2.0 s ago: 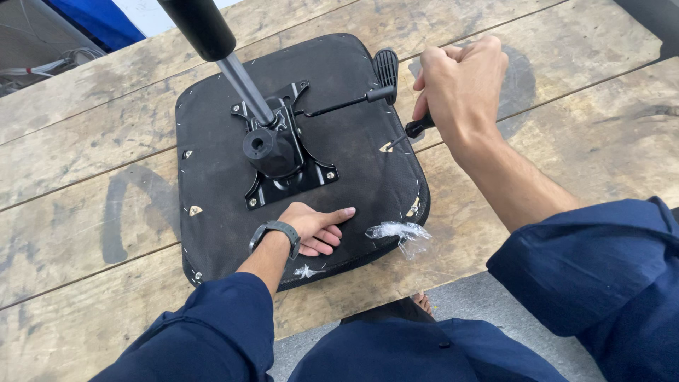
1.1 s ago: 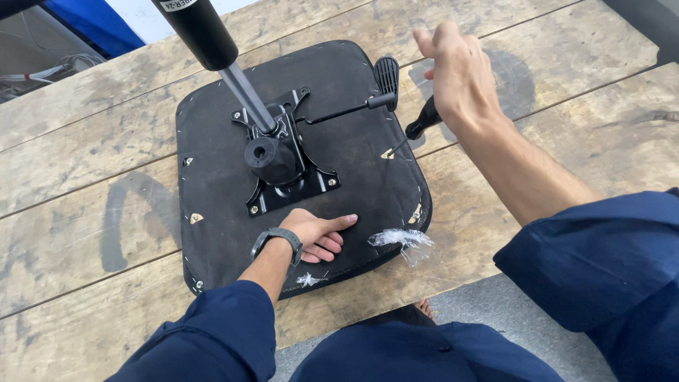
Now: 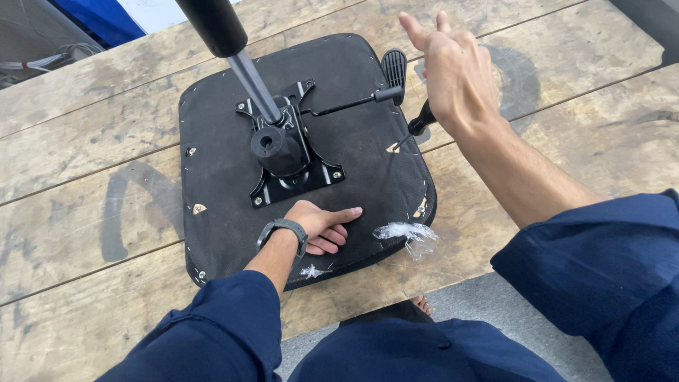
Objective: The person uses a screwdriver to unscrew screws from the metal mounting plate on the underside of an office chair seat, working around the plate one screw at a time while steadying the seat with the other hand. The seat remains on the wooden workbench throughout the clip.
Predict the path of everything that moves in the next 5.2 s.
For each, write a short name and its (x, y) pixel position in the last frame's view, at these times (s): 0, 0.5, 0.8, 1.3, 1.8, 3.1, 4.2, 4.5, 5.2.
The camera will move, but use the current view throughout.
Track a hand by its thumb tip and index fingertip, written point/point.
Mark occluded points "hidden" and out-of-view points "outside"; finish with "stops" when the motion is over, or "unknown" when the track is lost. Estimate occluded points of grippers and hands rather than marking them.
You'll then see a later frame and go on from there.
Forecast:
black-handled screwdriver: (421, 121) (419, 124) (411, 135) (416, 122) (416, 118) (422, 113) (428, 125) (425, 128) (412, 138)
right hand: (429, 32)/(416, 46) (423, 39)/(403, 29) (394, 128)/(410, 118) (433, 113)/(424, 74) (436, 104)/(421, 87) (442, 100)/(442, 88) (437, 109)/(455, 120) (436, 108)/(452, 124) (429, 135)/(442, 127)

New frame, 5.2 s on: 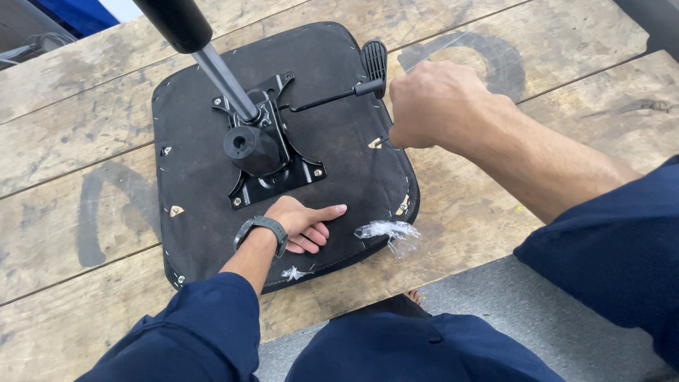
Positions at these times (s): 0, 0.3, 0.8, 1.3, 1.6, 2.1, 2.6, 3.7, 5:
black-handled screwdriver: (394, 136) (387, 135) (423, 130) (416, 146) (417, 147) (434, 162) (433, 185) (426, 179) (457, 200)
right hand: (411, 133)/(424, 125) (410, 129)/(416, 129) (422, 131)/(439, 140) (415, 147)/(438, 161) (414, 147)/(432, 167) (430, 164)/(448, 178) (431, 186)/(450, 198) (437, 173)/(445, 172) (481, 216)/(475, 190)

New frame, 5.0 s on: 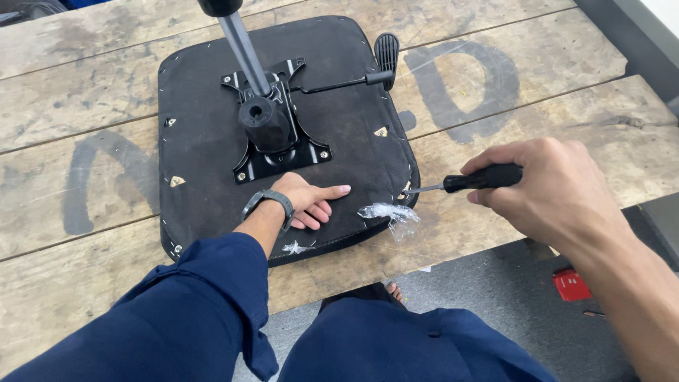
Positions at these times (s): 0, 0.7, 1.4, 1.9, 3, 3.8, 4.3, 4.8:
black-handled screwdriver: (458, 183) (461, 181) (437, 168) (436, 164) (437, 174) stops
right hand: (480, 198)/(475, 175) (474, 193)/(470, 170) (494, 160)/(454, 174) (457, 171)/(449, 147) (466, 188)/(451, 161) (463, 175)/(457, 170) (447, 193)/(452, 176) (459, 186)/(456, 180)

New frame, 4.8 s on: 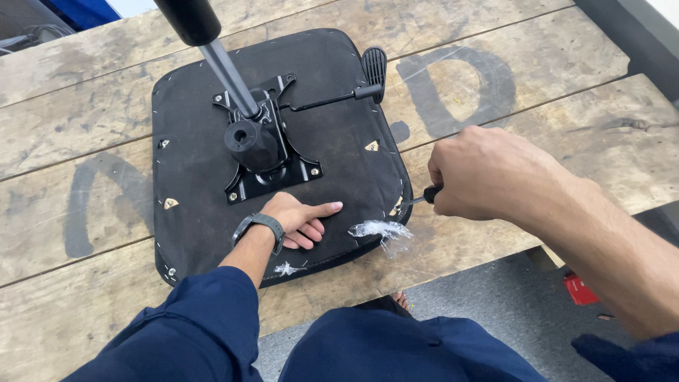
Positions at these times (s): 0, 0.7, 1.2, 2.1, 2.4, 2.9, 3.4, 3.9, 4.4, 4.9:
right hand: (452, 202)/(451, 195) (447, 206)/(448, 194) (446, 208)/(450, 191) (442, 209)/(452, 198) (443, 198)/(450, 197) (443, 200)/(447, 196) (439, 203)/(445, 195) (436, 205)/(439, 189) (453, 219)/(441, 190) (463, 199)/(460, 196)

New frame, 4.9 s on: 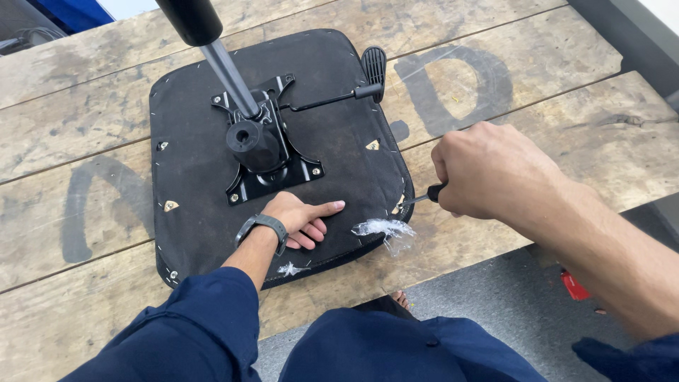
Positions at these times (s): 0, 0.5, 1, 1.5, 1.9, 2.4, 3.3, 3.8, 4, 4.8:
black-handled screwdriver: (435, 193) (433, 197) (427, 196) (420, 195) (420, 195) (423, 191) (429, 186) (436, 182) (435, 179) (430, 179)
right hand: (463, 195)/(461, 192) (444, 204)/(447, 179) (395, 179)/(420, 155) (403, 147)/(420, 144) (397, 143)/(416, 142) (398, 198)/(420, 186) (427, 178)/(437, 145) (468, 188)/(447, 150) (455, 184)/(451, 150) (432, 169)/(455, 162)

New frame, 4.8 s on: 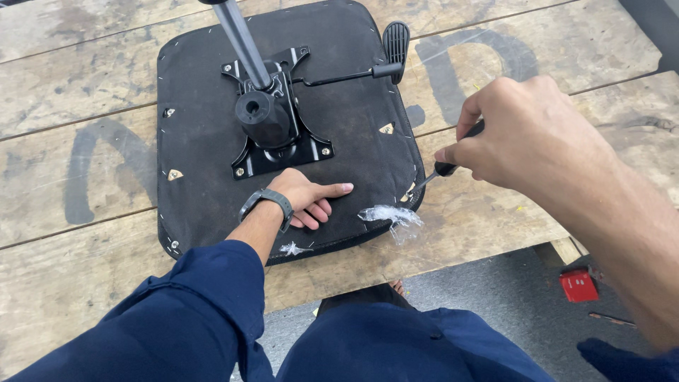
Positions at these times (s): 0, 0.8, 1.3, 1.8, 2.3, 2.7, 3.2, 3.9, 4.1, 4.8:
black-handled screwdriver: (447, 166) (452, 172) (453, 184) (453, 188) (450, 188) (451, 189) (452, 193) (445, 199) stops
right hand: (450, 155)/(475, 149) (470, 190)/(484, 169) (459, 202)/(479, 185) (450, 208)/(463, 186) (446, 201)/(462, 191) (455, 200)/(465, 191) (461, 205)/(473, 207) (455, 211)/(475, 218) (451, 215)/(474, 217) (449, 208)/(472, 215)

